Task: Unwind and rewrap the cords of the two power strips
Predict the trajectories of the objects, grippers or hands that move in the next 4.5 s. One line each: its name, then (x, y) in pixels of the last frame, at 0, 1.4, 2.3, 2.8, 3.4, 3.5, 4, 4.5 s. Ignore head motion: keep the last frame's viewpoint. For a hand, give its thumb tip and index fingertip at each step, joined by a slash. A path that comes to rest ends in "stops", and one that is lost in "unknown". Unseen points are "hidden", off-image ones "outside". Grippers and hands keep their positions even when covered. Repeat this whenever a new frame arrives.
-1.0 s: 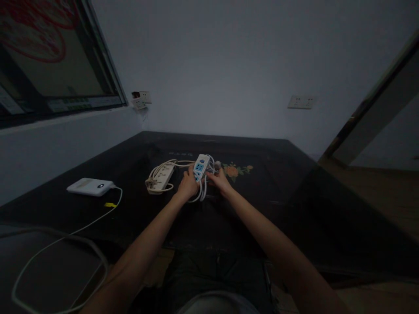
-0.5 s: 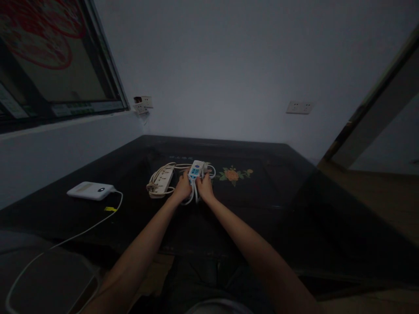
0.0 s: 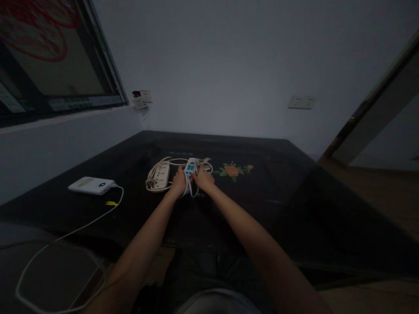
white power strip with blue sockets and cord: (190, 169) (185, 175) (181, 170) (181, 174) stops
left hand: (194, 176)/(182, 165) (204, 183)/(206, 176) (184, 179)/(190, 177) (219, 188)/(221, 184) (235, 199)/(239, 199) stops
right hand: (192, 174)/(200, 167) (225, 201)/(220, 201) (226, 203)/(220, 204) (231, 188)/(226, 188) (226, 186)/(219, 190) stops

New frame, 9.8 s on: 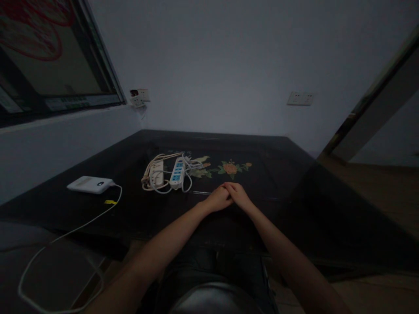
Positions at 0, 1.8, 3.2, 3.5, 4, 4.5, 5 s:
white power strip with blue sockets and cord: (178, 173) (182, 173) (227, 193) stops
left hand: (233, 198)/(237, 194) (182, 167)/(181, 166) (223, 195)/(227, 185) (217, 191)/(219, 185) (224, 176)/(229, 175) (222, 181)/(227, 180) (222, 181)/(226, 176)

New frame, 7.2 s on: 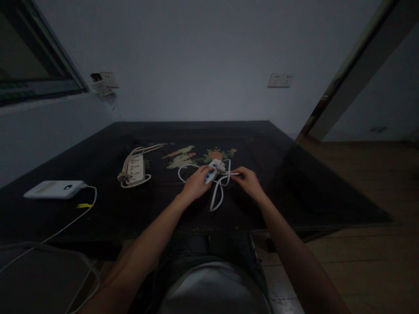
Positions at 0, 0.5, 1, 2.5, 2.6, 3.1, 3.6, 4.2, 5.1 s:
white power strip with blue sockets and cord: (207, 177) (206, 177) (205, 177) (205, 162) (205, 163) (205, 164) (204, 164) stops
left hand: (211, 182)/(215, 169) (211, 172)/(215, 164) (214, 175)/(215, 164) (196, 167)/(203, 155) (196, 170)/(202, 158) (197, 164)/(201, 153) (201, 162)/(203, 158) (215, 180)/(218, 171) (210, 174)/(212, 169)
right hand: (231, 177)/(230, 175) (229, 177)/(227, 175) (229, 177)/(228, 176) (245, 181)/(237, 179) (245, 180)/(237, 178) (236, 173)/(232, 171) (223, 169)/(222, 166) (224, 168)/(219, 172) (239, 159)/(240, 172)

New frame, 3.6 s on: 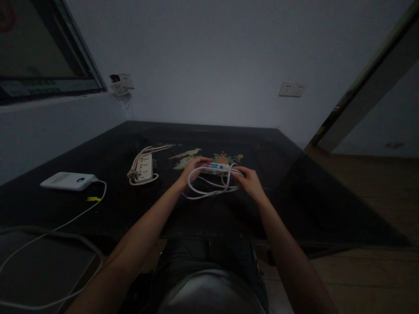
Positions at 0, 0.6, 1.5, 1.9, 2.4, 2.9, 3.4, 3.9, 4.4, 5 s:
left hand: (209, 166)/(211, 162) (221, 185)/(225, 176) (217, 179)/(218, 173) (216, 176)/(218, 170) (216, 176)/(219, 169) (216, 176)/(219, 170) (215, 172)/(218, 170) (213, 169)/(214, 170) (218, 180)/(222, 183) (219, 190)/(228, 184)
right hand: (231, 174)/(229, 171) (232, 174)/(226, 177) (248, 166)/(247, 179) (248, 164)/(246, 177) (236, 172)/(235, 175) (225, 180)/(225, 174) (233, 176)/(233, 175) (261, 161)/(260, 163) (260, 161)/(258, 162) (245, 166)/(245, 170)

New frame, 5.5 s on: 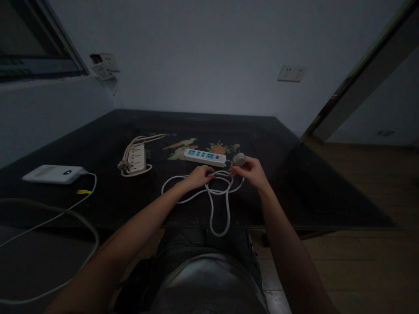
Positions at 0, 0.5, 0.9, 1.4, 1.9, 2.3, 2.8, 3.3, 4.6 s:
left hand: (214, 176)/(217, 175) (215, 170)/(218, 169) (217, 170)/(219, 170) (215, 169)/(218, 170) (205, 155)/(206, 158) (180, 135)/(180, 133) (181, 136)/(183, 129) (158, 91)/(159, 72) (214, 49)/(207, 45)
right hand: (231, 169)/(232, 166) (229, 175)/(224, 171) (231, 173)/(221, 173) (226, 171)/(218, 166) (223, 170)/(222, 168) (233, 161)/(231, 163) (237, 159)/(235, 161) (233, 165)/(231, 167) (179, 248)/(176, 228)

